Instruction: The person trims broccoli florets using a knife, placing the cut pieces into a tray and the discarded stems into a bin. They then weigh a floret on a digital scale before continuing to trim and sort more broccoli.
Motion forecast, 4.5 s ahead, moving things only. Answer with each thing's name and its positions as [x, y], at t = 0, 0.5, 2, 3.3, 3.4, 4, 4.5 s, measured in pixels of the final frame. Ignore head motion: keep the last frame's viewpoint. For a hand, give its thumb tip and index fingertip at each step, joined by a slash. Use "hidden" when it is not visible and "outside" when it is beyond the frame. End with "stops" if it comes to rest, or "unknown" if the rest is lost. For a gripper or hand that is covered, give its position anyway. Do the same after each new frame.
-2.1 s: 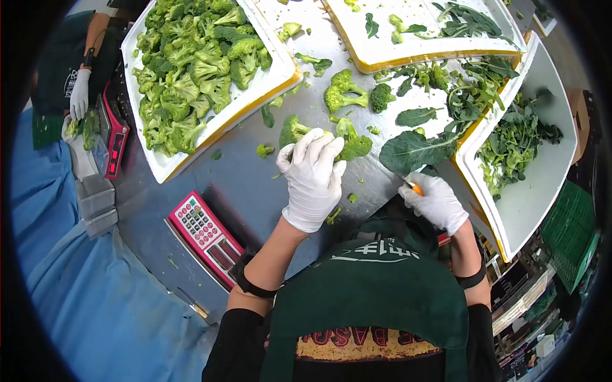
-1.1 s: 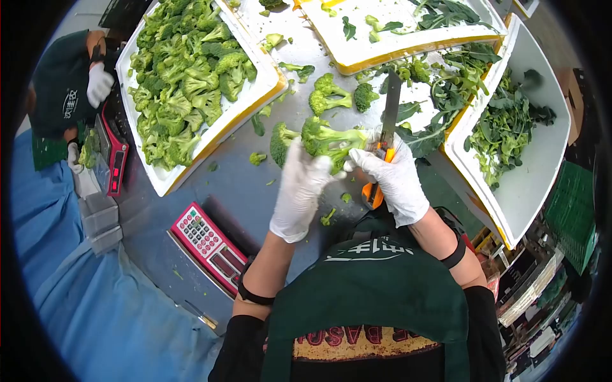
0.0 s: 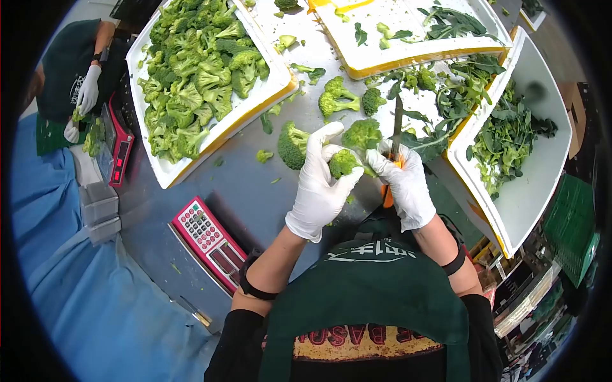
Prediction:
knife with orange handle: [394, 160] [467, 135] [370, 93] [361, 117] [361, 116] [399, 116] [418, 121]
branched broccoli piece: [344, 164] [264, 171] [176, 258] hidden hidden hidden hidden
forked broccoli piece: [337, 97] [337, 97] [338, 100] [325, 101] [322, 100] hidden hidden
small broccoli floret: [373, 100] [373, 100] hidden [348, 152] [349, 151] [377, 126] [388, 124]
left hand: [359, 174]/[339, 127] [278, 168]/[259, 147] [177, 258]/[162, 248] [313, 116]/[308, 80] [313, 114]/[306, 79] [295, 116]/[273, 78] [324, 130]/[311, 96]
right hand: [367, 154]/[366, 152] [506, 113]/[495, 108] [353, 96]/[351, 79] [343, 108]/[336, 124] [343, 104]/[333, 121] [394, 93]/[369, 95] [407, 108]/[395, 102]

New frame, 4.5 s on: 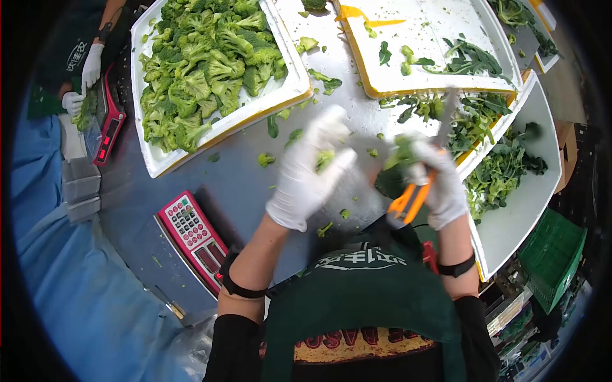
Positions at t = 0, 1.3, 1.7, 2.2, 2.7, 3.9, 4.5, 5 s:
knife with orange handle: [432, 158] [386, 162] [374, 181] [372, 185] [380, 173] [377, 178] [354, 174] [348, 170]
broccoli crown: hidden [318, 176] [321, 170] [326, 150] [327, 147] [309, 138] [315, 143] [315, 142]
left hand: [343, 151]/[335, 114] [328, 195]/[309, 138] [339, 197]/[304, 124] [316, 164]/[296, 135] [319, 172]/[296, 143] [300, 158]/[280, 127] [309, 158]/[293, 128] unknown
right hand: [425, 144]/[414, 134] [384, 165]/[381, 154] [350, 178]/[335, 168] [350, 179]/[349, 147] [353, 169]/[352, 150] [367, 187]/[366, 164] [356, 183]/[357, 175] [350, 179]/[354, 177]

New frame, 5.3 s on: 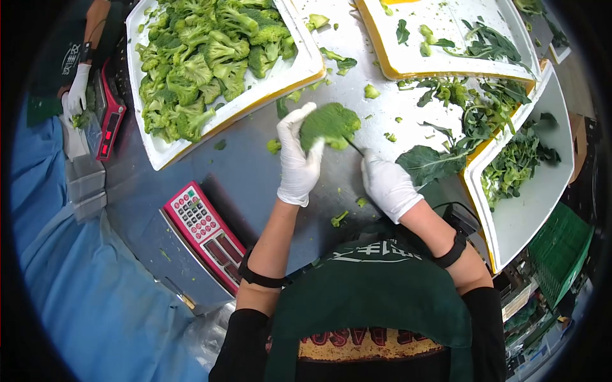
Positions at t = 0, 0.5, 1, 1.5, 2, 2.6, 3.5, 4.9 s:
knife with orange handle: [365, 157] [387, 134] [354, 119] [367, 137] [372, 151] [388, 173] [416, 155] [373, 171]
broccoli crown: [329, 127] [309, 141] [297, 138] [297, 138] [314, 138] [347, 144] [340, 145] [329, 138]
cut broccoli floret: hidden [329, 102] [318, 122] hidden hidden hidden hidden hidden
left hand: [316, 137]/[301, 111] [306, 154]/[302, 121] [302, 130]/[302, 93] [293, 140]/[277, 96] [314, 148]/[304, 128] [358, 169]/[334, 117] [350, 172]/[324, 108] [334, 159]/[313, 115]
right hand: [369, 164]/[372, 161] [364, 139]/[373, 117] [330, 104]/[326, 106] [345, 135]/[344, 122] [348, 154]/[343, 132] [378, 170]/[377, 155] [393, 144]/[383, 140] [374, 179]/[373, 169]

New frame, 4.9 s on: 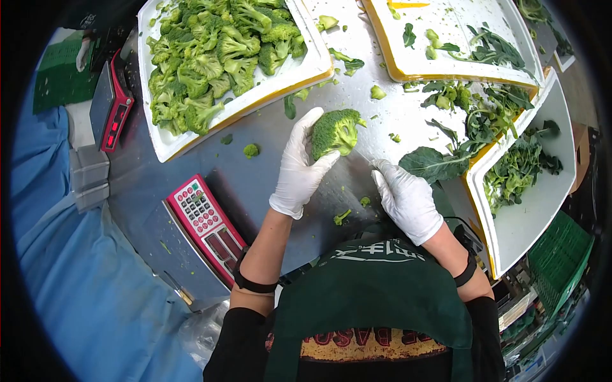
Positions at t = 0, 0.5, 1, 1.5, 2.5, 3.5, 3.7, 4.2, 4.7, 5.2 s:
knife with orange handle: [377, 169] [374, 164] [376, 165] [369, 157] [398, 150] [393, 146] [370, 143] [320, 82] [349, 138] [344, 153]
broccoli crown: [336, 134] [339, 136] [345, 138] [353, 143] [346, 160] [313, 163] [316, 169] [144, 87] [158, 244] [161, 254]
cut broccoli floret: hidden hidden hidden hidden [374, 143] [365, 135] [340, 119] hidden hidden hidden
left hand: [339, 155]/[320, 112] [344, 154]/[322, 117] [343, 155]/[325, 124] [347, 161]/[336, 131] [326, 139]/[342, 130] [314, 155]/[326, 132] [321, 161]/[330, 140] [141, 80]/[144, 71] [163, 233]/[151, 236] [136, 273]/[132, 277]
right hand: [378, 177]/[377, 167] [377, 172]/[379, 167] [376, 173]/[382, 172] [372, 170]/[374, 169] [363, 162]/[358, 133] [369, 143]/[363, 122] [345, 139]/[345, 108] [293, 63]/[296, 35] [327, 124]/[325, 107] [318, 139]/[316, 121]

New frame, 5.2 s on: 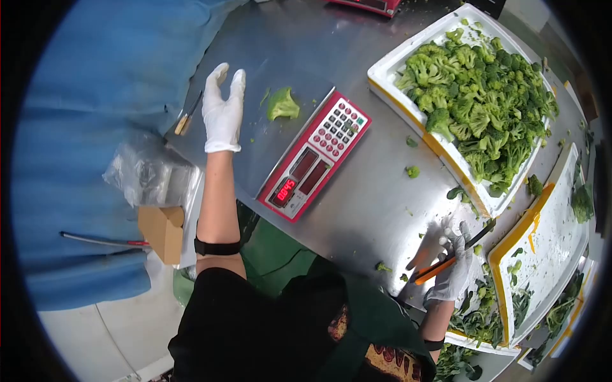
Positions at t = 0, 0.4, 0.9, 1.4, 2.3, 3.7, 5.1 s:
knife with orange handle: [453, 256] [452, 261] [457, 271] [490, 314] [494, 326] [456, 327] hidden
broccoli crown: [282, 104] [285, 105] [413, 85] hidden hidden hidden hidden
leafy broccoli head: [582, 202] [582, 202] [582, 202] [582, 202] [583, 207] [474, 289] [465, 239]
left hand: [242, 74]/[226, 67] [282, 91]/[262, 74] [408, 89]/[408, 63] [502, 218]/[525, 200] [581, 211]/[588, 198] [464, 306]/[498, 293] [474, 254]/[487, 227]
right hand: [461, 237]/[462, 225] [461, 242]/[461, 231] [466, 257]/[464, 246] [499, 304]/[500, 295] [502, 317]/[504, 307] [451, 326]/[461, 322] [437, 312]/[450, 307]

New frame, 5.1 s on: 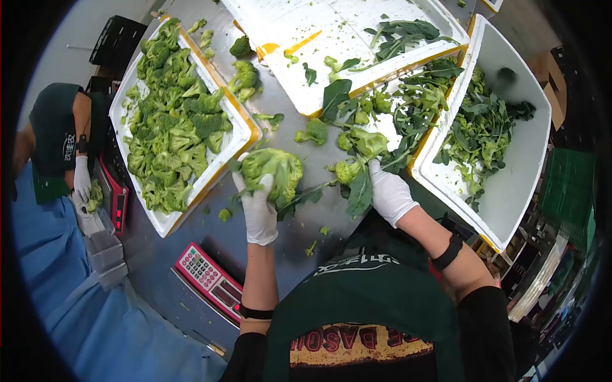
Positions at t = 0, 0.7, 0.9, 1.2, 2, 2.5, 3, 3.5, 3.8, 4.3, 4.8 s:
knife with orange handle: hidden [370, 173] [375, 174] [374, 152] [511, 146] [382, 146] [328, 166] [309, 187] [294, 194] [293, 182] [321, 181]
leafy broccoli head: [272, 174] [243, 195] [243, 195] [243, 195] [243, 195] [243, 195] [243, 195] [243, 195] [255, 194] [274, 193] [289, 193]
light green broccoli floret: [346, 172] [347, 159] [342, 181] [311, 164] [289, 146] [321, 152] [284, 162] hidden hidden hidden hidden
dark green broccoli floret: [313, 132] [313, 132] [313, 132] [313, 132] [311, 133] [297, 173] [272, 187] hidden hidden hidden hidden
thick broccoli stem: [369, 143] [369, 143] [369, 143] [369, 143] [499, 110] hidden hidden hidden hidden hidden hidden
left hand: [272, 179]/[249, 156] [347, 172]/[340, 155] [339, 186]/[335, 165] [293, 172]/[305, 145] [302, 144]/[286, 129] [297, 156]/[305, 134] [253, 172]/[264, 144] [197, 195]/[190, 179] [241, 207]/[235, 198] [264, 203]/[262, 204] [247, 203]/[231, 184]
right hand: [376, 187]/[376, 166] [370, 188]/[376, 176] [371, 180]/[377, 170] [364, 152]/[371, 141] [499, 116]/[514, 107] [364, 144]/[363, 121] [304, 177]/[301, 154] [292, 194]/[291, 186] [278, 209]/[278, 195] [283, 199]/[285, 175] [299, 197]/[299, 182]

